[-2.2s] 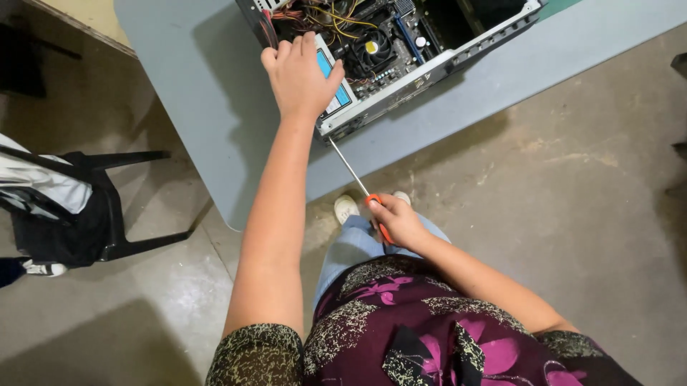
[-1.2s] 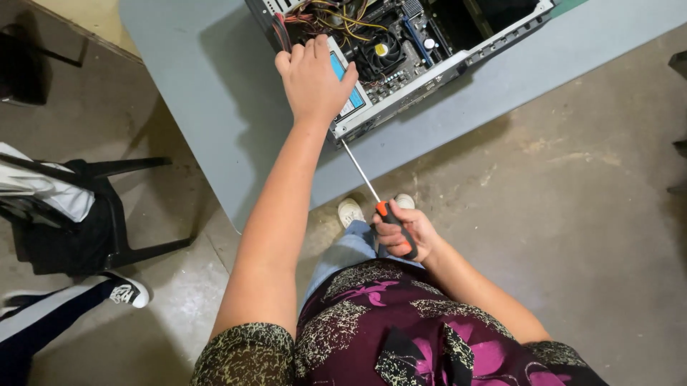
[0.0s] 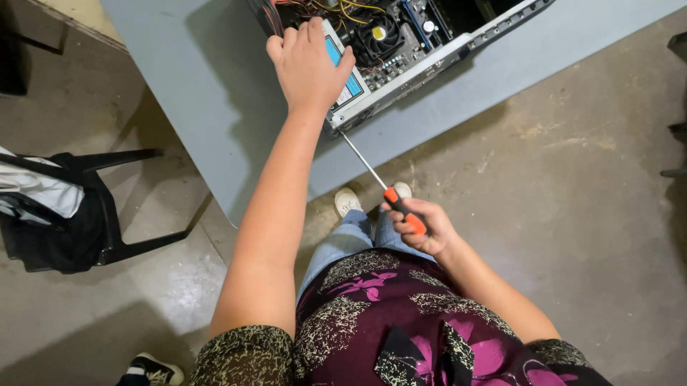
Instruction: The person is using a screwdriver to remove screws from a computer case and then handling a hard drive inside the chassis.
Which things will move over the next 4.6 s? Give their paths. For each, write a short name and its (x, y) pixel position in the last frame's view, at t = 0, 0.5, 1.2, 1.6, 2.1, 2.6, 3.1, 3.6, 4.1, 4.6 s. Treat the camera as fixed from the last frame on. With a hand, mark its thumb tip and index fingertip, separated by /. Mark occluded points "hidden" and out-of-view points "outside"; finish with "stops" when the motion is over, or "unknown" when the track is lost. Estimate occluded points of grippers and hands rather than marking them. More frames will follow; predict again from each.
orange and black screwdriver: (383, 186) (380, 185) (379, 189) (493, 146) outside outside outside stops
open computer case: (389, 38) (389, 38) (389, 38) (389, 38) (389, 38) (389, 38) (389, 38) outside outside outside
bundle of colored power cables: (309, 7) (309, 7) (309, 7) (309, 7) (309, 7) (309, 7) (309, 7) (309, 7) outside outside
left hand: (348, 45)/(318, 25) (347, 46)/(319, 23) (347, 45)/(318, 20) (347, 43)/(320, 17) (347, 50)/(319, 18) (333, 36)/(301, 6) (306, 36)/(250, 26) (298, 35)/(256, 21) (303, 14)/outside (345, 3)/outside
right hand: (405, 202)/(385, 207) (393, 206)/(393, 191) (393, 204)/(383, 200) (513, 155)/(479, 161) outside outside outside outside outside (356, 24)/(348, 1)

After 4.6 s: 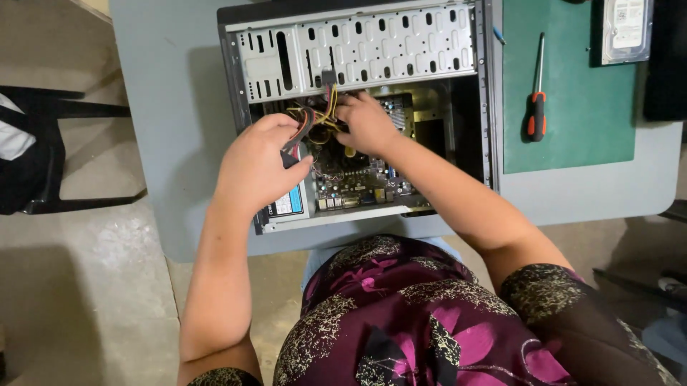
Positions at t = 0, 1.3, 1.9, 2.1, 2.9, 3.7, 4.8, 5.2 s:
hard drive: (626, 28) (626, 28) (619, 30) (622, 19) (650, 26) (542, 88) (368, 169) (360, 157)
bundle of colored power cables: (306, 123) (275, 120) (247, 155) (259, 144) stops
left hand: (310, 160)/(296, 139) (232, 111)/(259, 100) (163, 179)/(174, 173) unknown
right hand: (336, 139)/(336, 117) (424, 105)/(417, 77) (594, 56)/(650, 31) (580, 55)/(654, 20) (614, 58)/(680, 23) (508, 154)/(583, 80) (383, 184)/(379, 165) (369, 169)/(369, 160)

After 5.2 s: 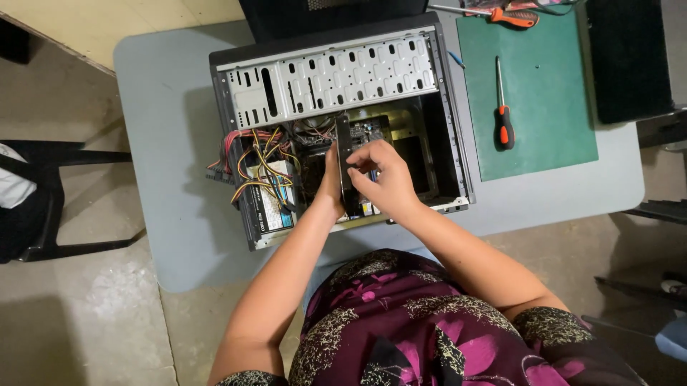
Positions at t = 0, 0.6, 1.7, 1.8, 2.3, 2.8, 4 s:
hard drive: (346, 163) (340, 148) (345, 134) (344, 133) (342, 136) (343, 137) (326, 181)
left hand: (334, 138)/(361, 155) (333, 121)/(350, 132) (340, 116)/(349, 123) (349, 120)/(348, 126) (344, 126)/(338, 131) (345, 131)/(339, 135) (315, 185)/(326, 186)
right hand: (354, 170)/(352, 161) (348, 148)/(349, 142) (338, 141)/(346, 130) (338, 140)/(346, 127) (354, 130)/(354, 125) (360, 129)/(358, 134) (350, 130)/(355, 128)

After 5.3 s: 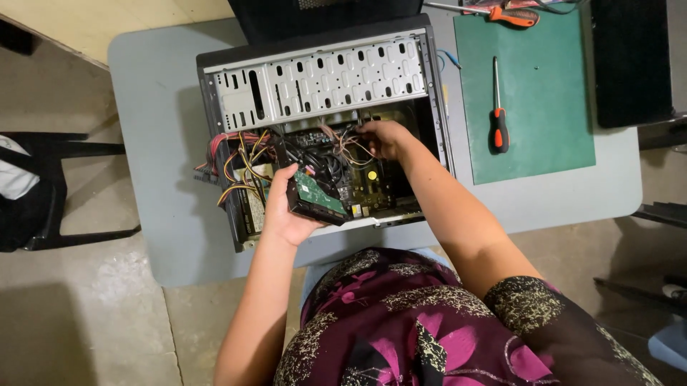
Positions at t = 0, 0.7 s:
hard drive: (311, 184) (318, 199)
left hand: (299, 167)/(319, 173) (304, 183)/(322, 185)
right hand: (360, 128)/(362, 131) (371, 117)/(370, 120)

